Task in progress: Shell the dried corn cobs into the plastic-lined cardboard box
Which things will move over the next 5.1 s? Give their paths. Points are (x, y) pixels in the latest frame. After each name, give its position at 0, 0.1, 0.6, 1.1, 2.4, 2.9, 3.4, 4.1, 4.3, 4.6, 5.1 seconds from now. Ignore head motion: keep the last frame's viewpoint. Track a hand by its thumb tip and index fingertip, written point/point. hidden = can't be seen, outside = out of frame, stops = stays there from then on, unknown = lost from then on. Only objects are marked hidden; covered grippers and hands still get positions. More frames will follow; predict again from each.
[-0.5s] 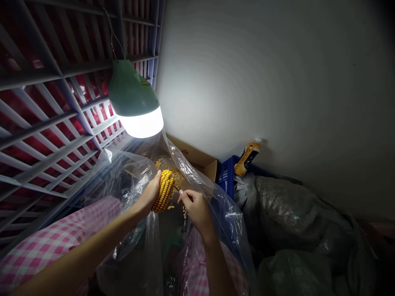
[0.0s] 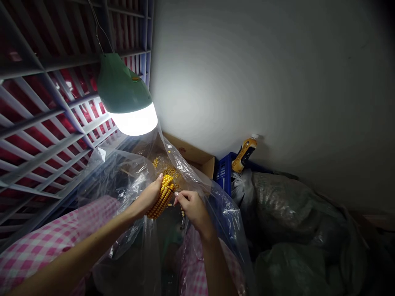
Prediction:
small green-handled screwdriver: (177, 194) (175, 194) (177, 191) (182, 191) (173, 187) (182, 192) (182, 195) (174, 186) (181, 184) (170, 194) (177, 192)
left hand: (165, 173)/(172, 186) (163, 174)/(169, 185) (159, 174)/(168, 184) (163, 172)/(171, 183) (159, 178)/(169, 185) (163, 175)/(171, 183) (164, 177)/(172, 187) (157, 173)/(168, 181) (159, 171)/(170, 181) (153, 170)/(165, 180) (159, 168)/(170, 183)
right hand: (176, 192)/(174, 206) (174, 192)/(169, 202) (179, 190)/(176, 204) (182, 189)/(179, 204) (176, 191)/(171, 198) (183, 190)/(184, 206) (182, 194)/(183, 209) (177, 186)/(172, 197) (180, 186)/(176, 194) (173, 196)/(170, 203) (178, 191)/(174, 203)

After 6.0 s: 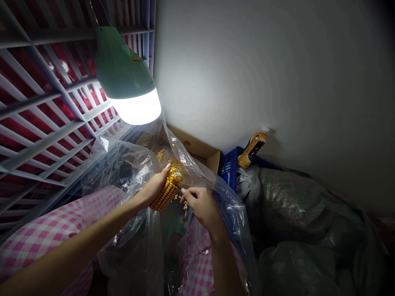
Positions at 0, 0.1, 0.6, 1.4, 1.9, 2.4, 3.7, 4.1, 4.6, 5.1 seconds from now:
dried yellow corn cob: (167, 190) (167, 191) (168, 188) (168, 186) (168, 187) (165, 181) (172, 174) (171, 176) (166, 179) (168, 181)
small green-handled screwdriver: (183, 191) (182, 191) (181, 184) (189, 179) (184, 170) (183, 172) (186, 186) (182, 185) (181, 177) (183, 178)
left hand: (173, 166)/(180, 182) (171, 168)/(178, 183) (166, 166)/(176, 177) (168, 165)/(175, 172) (168, 165)/(178, 175) (162, 162)/(175, 172) (172, 167)/(169, 180) (173, 172)/(168, 181) (166, 161)/(171, 173) (167, 163)/(173, 175)
right hand: (184, 189)/(181, 204) (182, 189)/(179, 203) (182, 185)/(179, 196) (176, 175)/(183, 178) (186, 170)/(179, 177) (185, 173)/(178, 175) (187, 183)/(187, 201) (183, 183)/(182, 199) (183, 175)/(180, 190) (185, 177)/(183, 192)

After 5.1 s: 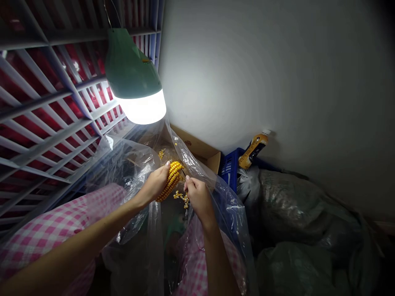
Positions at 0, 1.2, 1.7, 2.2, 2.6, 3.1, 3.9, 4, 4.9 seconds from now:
small green-handled screwdriver: (186, 178) (187, 180) (189, 185) (180, 180) (185, 175) (189, 167) (189, 166) (190, 167) (187, 181)
left hand: (171, 162)/(176, 174) (171, 166)/(173, 177) (177, 173)/(172, 183) (174, 171)/(168, 178) (170, 159)/(171, 171) (177, 167)/(178, 180) (178, 171)/(174, 183) (179, 169)/(176, 181) (175, 161)/(176, 170)
right hand: (188, 176)/(186, 191) (189, 178)/(186, 195) (190, 182)/(189, 198) (181, 181)/(177, 190) (189, 172)/(185, 186) (188, 168)/(181, 173) (191, 166)/(182, 173) (193, 167)/(183, 171) (188, 180)/(185, 187)

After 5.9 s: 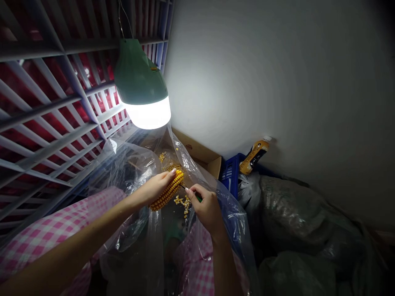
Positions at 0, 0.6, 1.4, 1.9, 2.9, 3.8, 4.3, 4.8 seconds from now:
small green-handled screwdriver: (189, 190) (187, 193) (184, 188) (183, 183) hidden (189, 181) (191, 178) (191, 186)
right hand: (188, 189)/(187, 199) (187, 192)/(186, 201) (183, 188)/(180, 194) (183, 185)/(182, 189) (174, 194)/(172, 195) (191, 180)/(187, 184) (192, 179)/(187, 183) (192, 184)/(186, 190)

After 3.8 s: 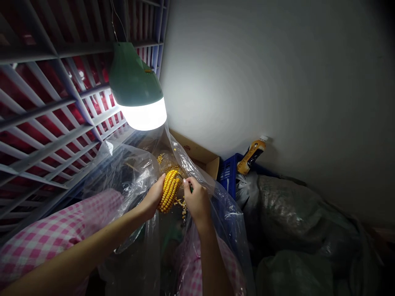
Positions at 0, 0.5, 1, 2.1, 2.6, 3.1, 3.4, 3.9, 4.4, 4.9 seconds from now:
dried yellow corn cob: (169, 191) (170, 192) (171, 189) (175, 192) (172, 192) (172, 192) (171, 194) (169, 197) (170, 197) (167, 202)
small green-handled screwdriver: (186, 182) (188, 179) (187, 186) (191, 196) (192, 192) (192, 192) (192, 193) (189, 194) (187, 191) (184, 189)
left hand: (167, 174)/(176, 180) (169, 174)/(176, 180) (172, 171)/(179, 177) (177, 178)/(175, 189) (176, 172)/(178, 184) (177, 174)/(178, 185) (179, 175)/(180, 186) (174, 182)/(177, 190) (170, 180)/(177, 188) (165, 192)/(170, 194)
right hand: (188, 181)/(184, 185) (188, 179)/(184, 183) (188, 185)/(183, 191) (191, 194)/(188, 201) (192, 191)/(189, 198) (192, 191)/(190, 198) (192, 192)/(189, 199) (188, 193)/(186, 202) (186, 189)/(184, 197) (179, 192)/(176, 194)

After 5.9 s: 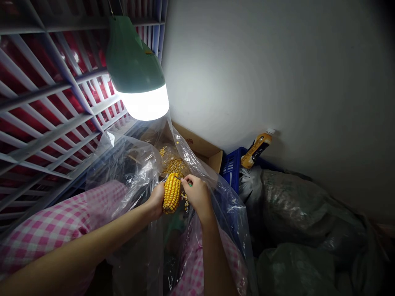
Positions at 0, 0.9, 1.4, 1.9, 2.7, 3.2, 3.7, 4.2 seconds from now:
dried yellow corn cob: (172, 192) (172, 190) (174, 193) (176, 193) (175, 186) (175, 185) (176, 184) (170, 188)
small green-handled screwdriver: (185, 179) (188, 176) (187, 171) (198, 166) (193, 184) (194, 185) (193, 187) hidden
left hand: (171, 183)/(178, 183) (171, 181)/(177, 182) (175, 178)/(181, 182) (176, 177)/(183, 180) (176, 167)/(186, 174) (174, 166)/(186, 175) (172, 168)/(174, 179) (163, 175)/(173, 181)
right hand: (184, 179)/(182, 184) (186, 173)/(185, 179) (185, 168)/(182, 178) (200, 164)/(190, 169) (192, 182)/(185, 186) (193, 183)/(187, 187) (192, 184)/(187, 192) (181, 184)/(178, 186)

